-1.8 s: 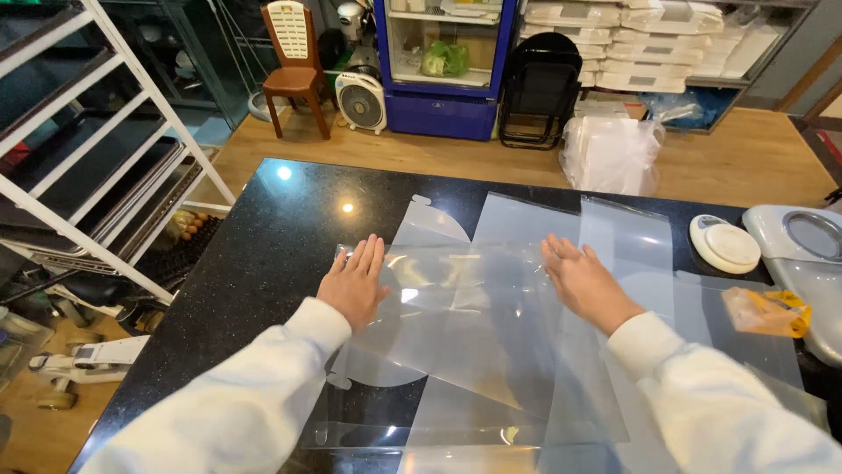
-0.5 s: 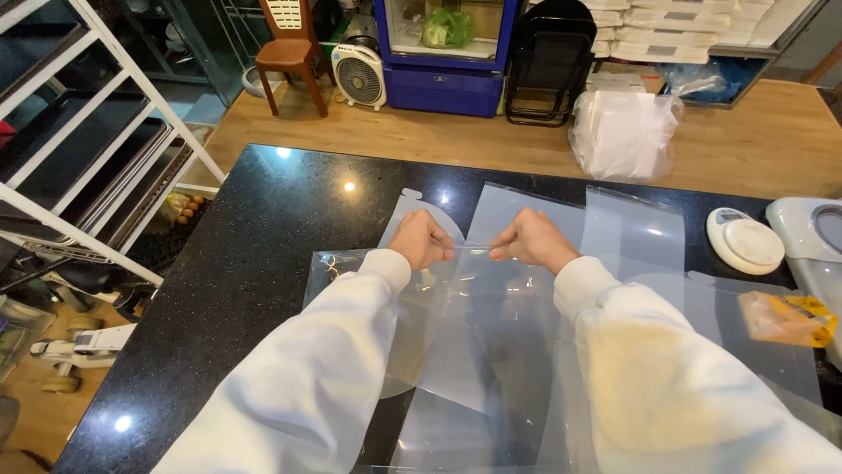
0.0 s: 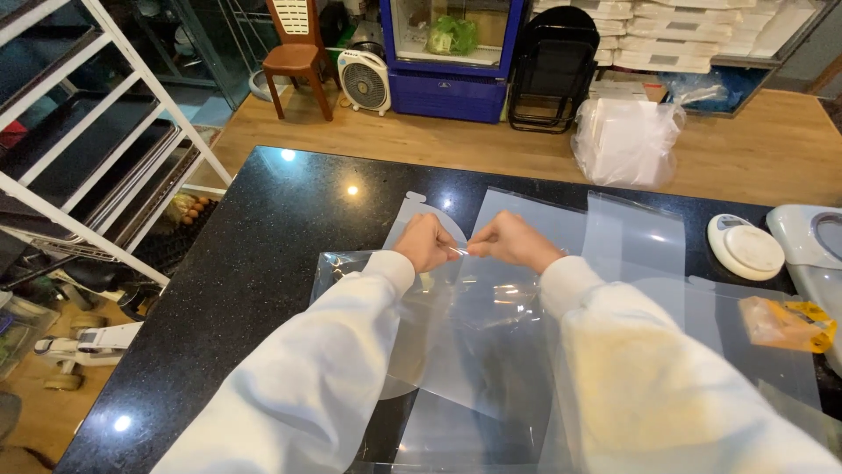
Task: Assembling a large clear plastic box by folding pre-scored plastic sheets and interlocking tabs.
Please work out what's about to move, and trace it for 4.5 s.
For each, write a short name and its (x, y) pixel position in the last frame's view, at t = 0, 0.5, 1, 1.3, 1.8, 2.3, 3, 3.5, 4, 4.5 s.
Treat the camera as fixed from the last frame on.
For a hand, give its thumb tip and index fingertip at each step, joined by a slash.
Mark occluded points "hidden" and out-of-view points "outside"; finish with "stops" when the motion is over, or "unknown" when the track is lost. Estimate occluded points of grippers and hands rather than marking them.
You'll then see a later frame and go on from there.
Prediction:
left hand: (449, 256)/(455, 252) (432, 258)/(435, 252) (422, 259)/(423, 250) (416, 260)/(423, 258) (414, 256)/(420, 254) (411, 258)/(415, 254) (417, 261)/(428, 246) (412, 262)/(420, 241) (401, 263)/(417, 242) (394, 260)/(395, 252)
right hand: (471, 254)/(466, 247) (466, 253)/(463, 249) (467, 255)/(462, 248) (454, 265)/(443, 252) (431, 258)/(431, 257) (446, 256)/(440, 261) (448, 255)/(448, 263) (451, 259)/(451, 267) (435, 257)/(436, 255) (438, 260)/(438, 251)

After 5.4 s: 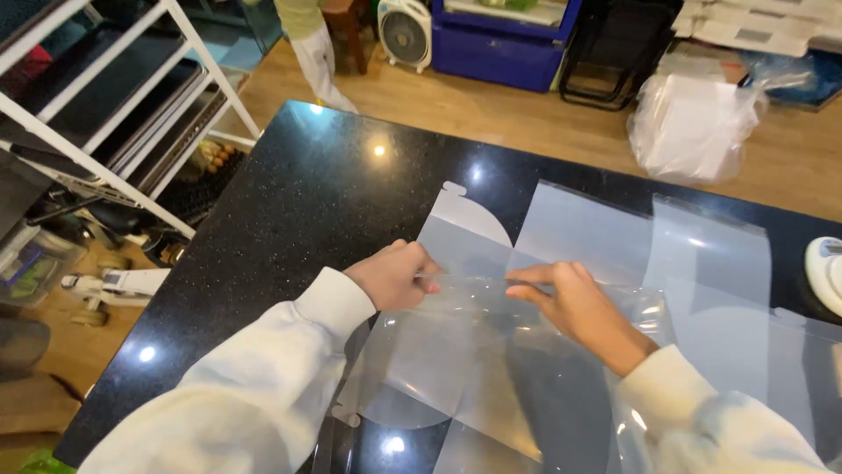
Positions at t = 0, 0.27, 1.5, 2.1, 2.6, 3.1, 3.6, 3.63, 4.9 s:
clear folded plastic box sheet: (489, 388) (502, 371) (505, 368) (504, 376) (502, 378) (503, 383) (503, 395) (503, 397) (502, 419)
left hand: (429, 287)/(428, 295) (482, 289)/(456, 300) (486, 304)/(478, 286) (465, 296)/(480, 288) (457, 295)/(478, 288) (453, 301)/(485, 287) (470, 301)/(484, 290) (470, 302)/(484, 291) (460, 300)/(480, 289)
right hand: (512, 291)/(501, 279) (508, 292)/(503, 283) (518, 302)/(499, 285) (515, 299)/(499, 286) (521, 299)/(498, 282) (543, 310)/(494, 284) (526, 312)/(494, 294) (526, 312)/(494, 294) (499, 293)/(489, 296)

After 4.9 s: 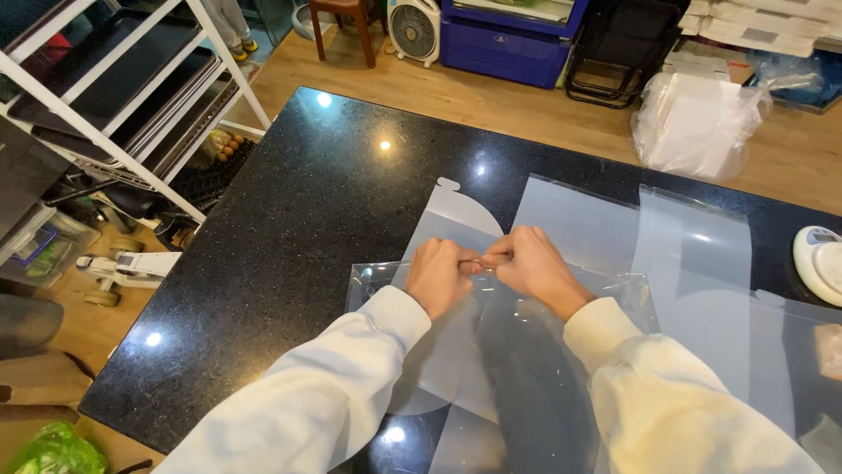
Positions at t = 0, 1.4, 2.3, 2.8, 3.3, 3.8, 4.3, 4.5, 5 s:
clear folded plastic box sheet: (497, 379) (487, 387) (499, 392) (495, 397) (495, 379) (500, 369) (496, 389) (496, 390) (497, 404)
left hand: (461, 270)/(480, 260) (413, 269)/(415, 264) (384, 277)/(381, 268) (384, 270)/(382, 263) (375, 263)/(363, 262) (365, 273)/(362, 265) (359, 331)/(351, 320) (356, 335)/(347, 322) (351, 375)/(343, 355)
right hand: (498, 265)/(489, 267) (535, 272)/(532, 271) (600, 270)/(594, 266) (605, 277)/(606, 271) (638, 312)/(637, 309) (641, 311)/(640, 314) (643, 361)/(648, 348) (639, 354)/(647, 344) (655, 424)/(651, 407)

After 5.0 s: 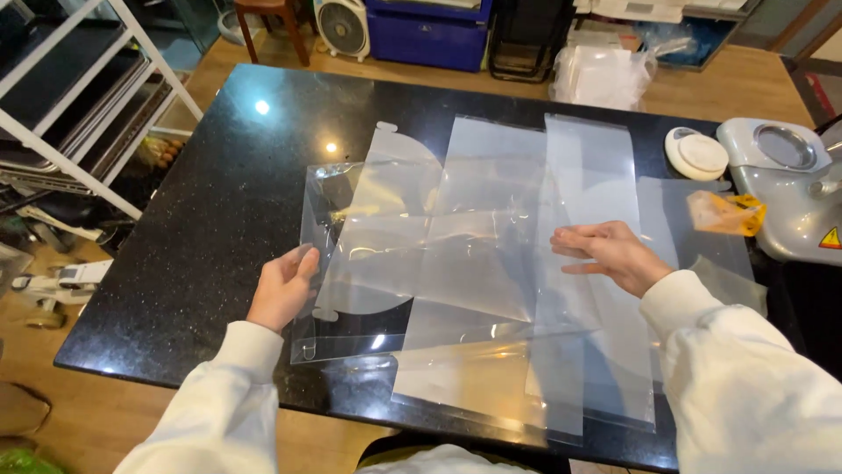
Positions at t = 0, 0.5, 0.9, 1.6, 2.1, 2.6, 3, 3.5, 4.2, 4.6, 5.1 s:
clear folded plastic box sheet: (441, 253) (439, 249) (440, 248) (437, 256) (440, 253) (445, 247) (446, 240) (445, 236) (457, 251) (459, 239) (462, 236)
left hand: (319, 247)/(311, 247) (305, 252)/(290, 245) (310, 290)/(309, 280) (366, 365)/(365, 334) (356, 367)/(355, 338) (299, 261)/(311, 246) (295, 257)/(306, 241) (286, 278)/(293, 247) (348, 368)/(332, 340) (352, 353)/(343, 346) (356, 351)/(348, 347)
right hand: (553, 234)/(555, 236) (566, 233)/(560, 244) (564, 266)/(562, 269) (554, 339)/(547, 309) (559, 338)/(548, 308) (594, 258)/(568, 242) (602, 250)/(577, 234) (594, 260)/(576, 241) (553, 350)/(560, 314) (555, 334)/(564, 300) (557, 336)/(561, 338)

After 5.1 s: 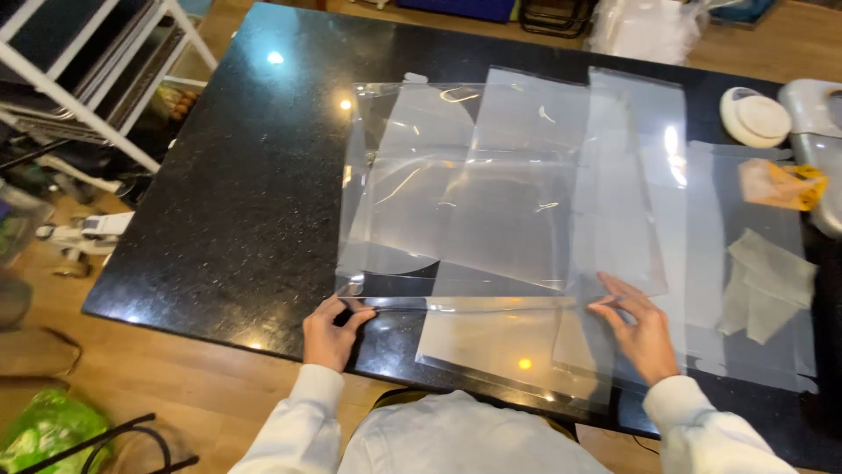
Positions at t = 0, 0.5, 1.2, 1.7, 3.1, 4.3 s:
clear folded plastic box sheet: (493, 198) (495, 188) (500, 191) (495, 196) (502, 229) (500, 142)
left hand: (379, 311)/(371, 307) (369, 305)/(361, 299) (366, 307)/(366, 306) (359, 304)/(362, 306) (363, 155)/(377, 156) (376, 174)/(377, 164)
right hand: (588, 306)/(592, 308) (586, 298)/(594, 303) (607, 308)/(594, 307) (703, 274)/(699, 216) (656, 128)/(630, 126) (606, 147)/(580, 163)

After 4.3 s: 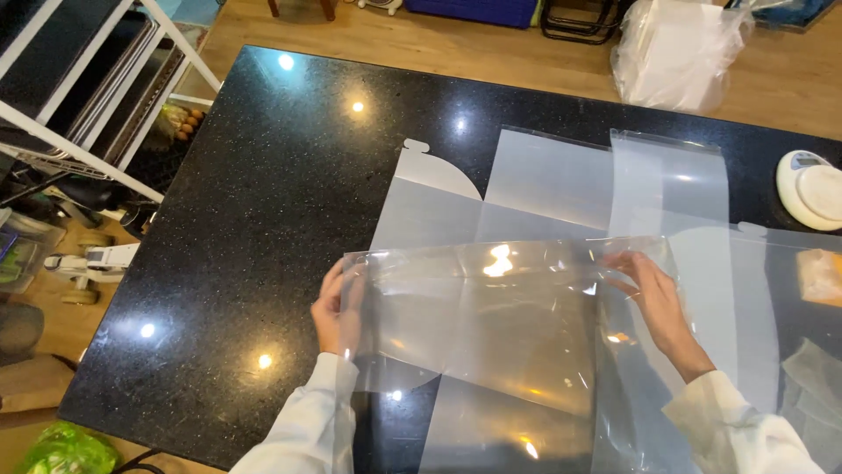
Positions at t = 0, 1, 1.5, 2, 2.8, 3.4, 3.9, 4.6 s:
clear folded plastic box sheet: (500, 355) (476, 460) (278, 324) (189, 298) (80, 373) (180, 358) (188, 339) (179, 274)
left hand: (364, 281)/(366, 268) (317, 351)/(341, 318) (176, 387)/(196, 361) (143, 421)/(163, 410) (185, 473)/(195, 441) outside/(177, 432) outside/(10, 385) (49, 303)/(124, 297)
right hand: (638, 255)/(604, 265) (639, 413)/(620, 357) (397, 237)/(391, 221) (279, 146)/(280, 159) (608, 377)/(617, 339) (526, 375)/(524, 343) (291, 361)/(312, 331) (269, 311)/(295, 290)

